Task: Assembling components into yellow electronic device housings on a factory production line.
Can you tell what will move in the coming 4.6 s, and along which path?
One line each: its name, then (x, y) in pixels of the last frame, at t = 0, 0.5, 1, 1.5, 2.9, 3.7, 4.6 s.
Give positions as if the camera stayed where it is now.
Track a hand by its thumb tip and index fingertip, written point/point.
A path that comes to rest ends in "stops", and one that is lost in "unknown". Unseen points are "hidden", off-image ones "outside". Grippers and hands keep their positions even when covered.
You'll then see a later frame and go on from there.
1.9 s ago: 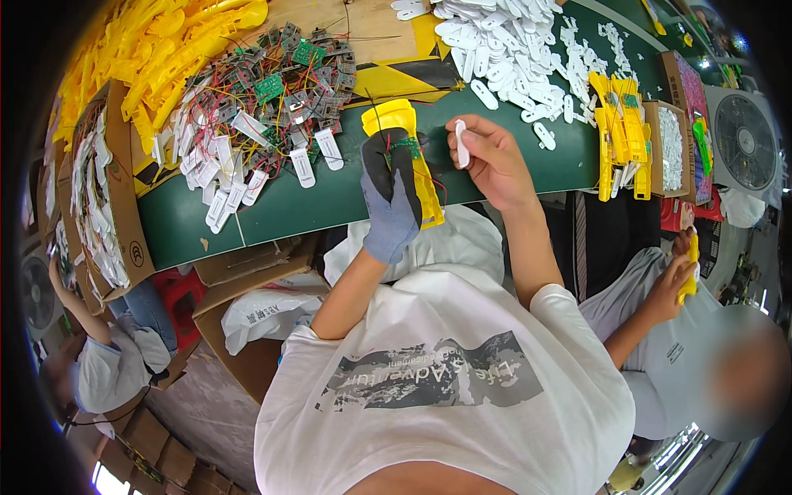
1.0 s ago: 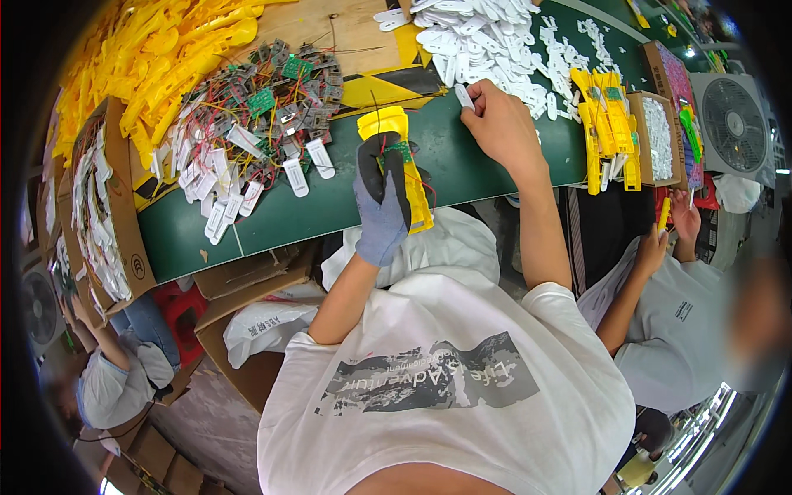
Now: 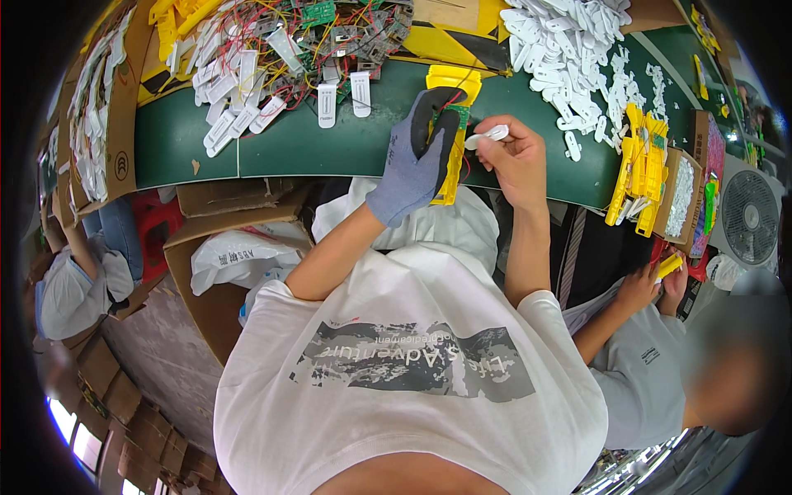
yellow housing with circuit board: (453, 134) (455, 134) (452, 135) (458, 139) (666, 171) hidden hidden
white oval plastic cover: (488, 136) (473, 120) (468, 123) (476, 138) hidden hidden hidden
yellow plastic housing: hidden hidden hidden hidden hidden (133, 2) (357, 171)
green circuit board wired to white module: (360, 94) (360, 94) (360, 94) (360, 94) (360, 94) (360, 94) (518, 66)
left hand: (450, 124)/(451, 104) (453, 132)/(459, 108) (449, 128)/(449, 108) (452, 147)/(457, 125) (274, 31)/outside unknown
right hand: (477, 141)/(476, 128) (466, 135)/(470, 110) (462, 141)/(468, 108) (472, 153)/(476, 124) (666, 177)/(672, 179) (431, 112)/(451, 86) (538, 64)/(515, 51)

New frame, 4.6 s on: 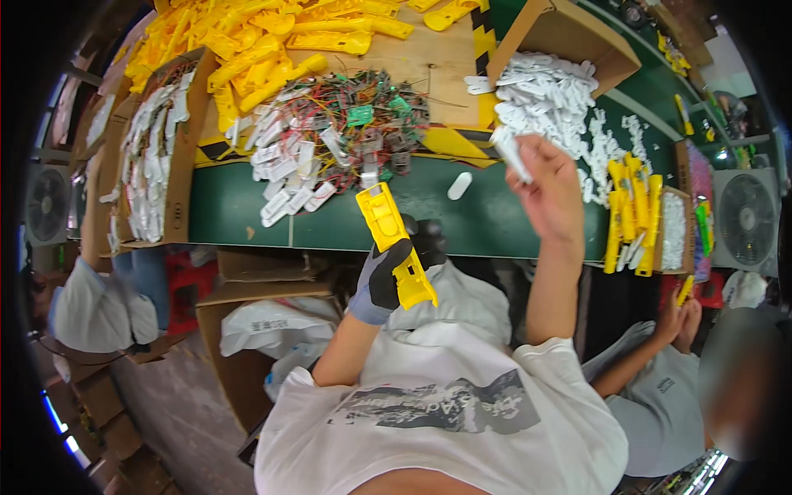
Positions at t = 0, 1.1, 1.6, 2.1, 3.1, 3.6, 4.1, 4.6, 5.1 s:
yellow plastic housing: (396, 245) (425, 205) (437, 212) (443, 217) (358, 202) (422, 265) (445, 206) (456, 212) (458, 209)
green circuit board wired to white module: (510, 155) (459, 195) (458, 239) (446, 247) (412, 239) (446, 265) (471, 260) (456, 203) (460, 193)
left hand: (402, 244)/(410, 227) (452, 209)/(444, 186) (434, 245)/(431, 203) (423, 239)/(432, 191) (375, 209)/(350, 184) (389, 242)/(420, 237) (416, 176)/(454, 182) (432, 184)/(459, 187) (438, 183)/(454, 184)
right hand: (525, 149)/(509, 141) (588, 210)/(569, 200) (523, 209)/(521, 192) (458, 242)/(457, 228) (439, 241)/(440, 225) (459, 256)/(457, 244) (483, 265)/(481, 253) (472, 199)/(471, 193) (474, 193)/(473, 186)

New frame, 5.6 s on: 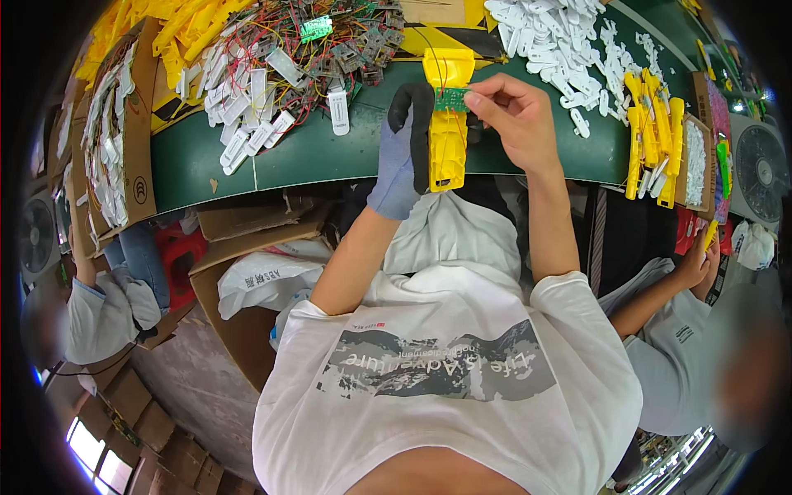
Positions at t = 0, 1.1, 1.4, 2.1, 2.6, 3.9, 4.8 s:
yellow plastic housing: (448, 121) (453, 125) (458, 126) (452, 132) (458, 134) (465, 124) (465, 125)
green circuit board wired to white module: (452, 100) (458, 99) (459, 101) (451, 103) (461, 107) (464, 107) (473, 113)
white oval plastic cover: hidden hidden hidden (580, 107) (495, 107) (478, 106) (481, 113)
left hand: (426, 90)/(437, 98) (446, 101)/(448, 103) (435, 108)/(431, 95) (451, 104)/(453, 86) (457, 113)/(462, 94) (464, 125)/(458, 95) (468, 133)/(465, 102)
right hand: (469, 100)/(468, 96) (472, 106)/(473, 113) (472, 108)/(472, 117) (577, 114)/(585, 111) (500, 100)/(488, 86) (474, 124)/(476, 96) (480, 127)/(477, 100)

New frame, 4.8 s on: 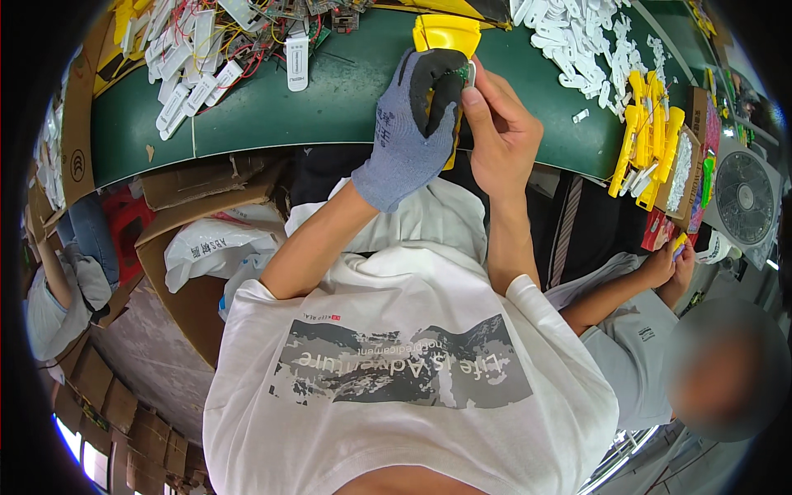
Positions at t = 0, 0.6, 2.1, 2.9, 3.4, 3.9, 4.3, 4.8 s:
yellow plastic housing: (448, 87) (318, 142) hidden hidden hidden hidden hidden hidden
yellow housing with circuit board: hidden hidden hidden hidden (264, 339) (264, 339) (251, 354) (259, 389)
left hand: (451, 96)/(454, 61) (323, 196)/(282, 153) (264, 345)/(251, 363) (264, 354)/(246, 363) (271, 379)/(260, 388) (274, 361)/(259, 371) (266, 365)/(254, 369) (263, 418)/(260, 417)
right hand: (467, 92)/(468, 61) (424, 157)/(394, 97) (284, 230)/(268, 229) (289, 215)/(267, 204) stops

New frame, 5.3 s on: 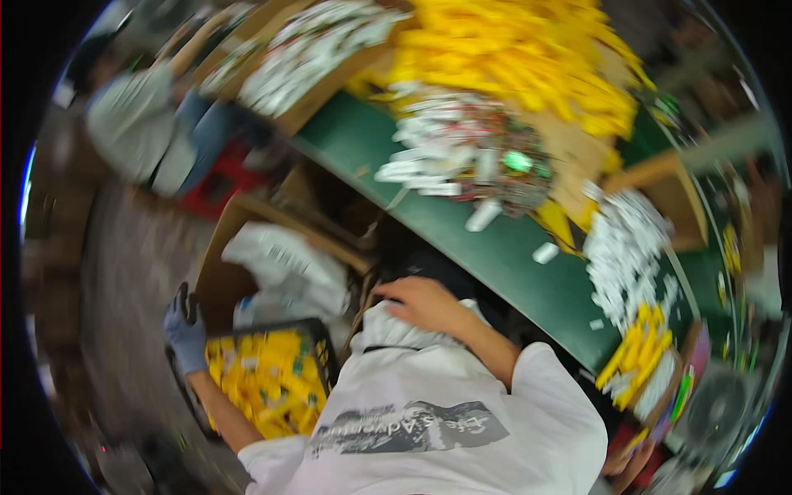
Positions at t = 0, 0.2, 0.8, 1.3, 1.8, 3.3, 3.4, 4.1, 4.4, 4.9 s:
yellow plastic housing: hidden hidden hidden (478, 81) (437, 317) (505, 259) (505, 259) (515, 267) (518, 274) (519, 284)
green circuit board wired to white module: (483, 215) (483, 215) (483, 215) (483, 215) (483, 215) (642, 273) (635, 271) (528, 306) (534, 316) (516, 326)
left hand: (194, 301)/(183, 285) (291, 197)/(296, 166) (518, 95)/(538, 87) (484, 43)/(498, 46) (452, 304)/(452, 292) (520, 270)/(521, 251) (521, 269)/(522, 250) (521, 282)/(532, 243) (527, 309)/(542, 261) (516, 317)/(541, 280)
right hand: (395, 306)/(385, 287) (420, 300)/(413, 284) (526, 302)/(530, 293) (556, 265)/(562, 256) (474, 220)/(498, 213) (635, 260)/(627, 259) (628, 257)/(620, 259) (624, 309)/(612, 306) (624, 311)/(613, 307) (602, 280)/(596, 274)

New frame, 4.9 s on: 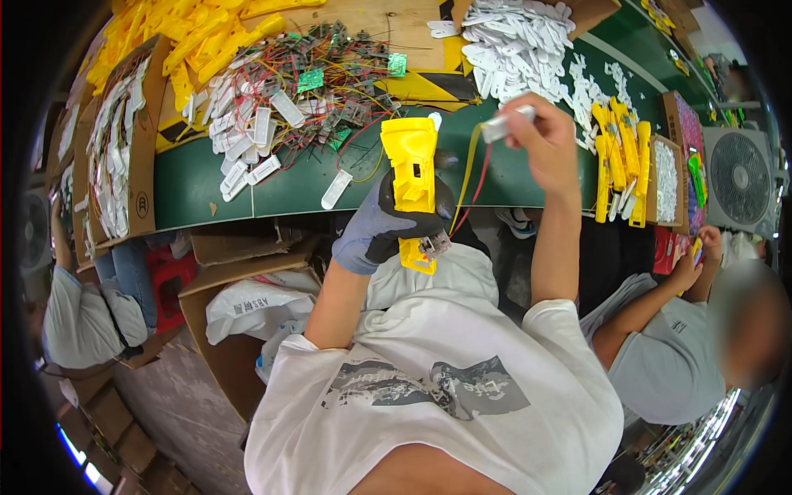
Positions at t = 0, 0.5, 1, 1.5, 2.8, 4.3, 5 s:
yellow plastic housing: (413, 192) (307, 174) (315, 163) (321, 182) (339, 143) (402, 176) (409, 176)
green circuit board wired to white module: (436, 244) (353, 185) (404, 181) (390, 199) (418, 249) (402, 153) (412, 159)
left hand: (433, 231)/(440, 166) (338, 189)/(314, 160) (391, 185)/(349, 150) (362, 196)/(340, 160) (350, 144)/(346, 114) (396, 157)/(405, 147) (399, 168)/(407, 153)
right hand: (508, 117)/(499, 115) (471, 150)/(467, 151) (405, 206)/(409, 191) (392, 218)/(394, 185) (431, 244)/(423, 235) (432, 152)/(431, 153) (425, 169)/(426, 173)

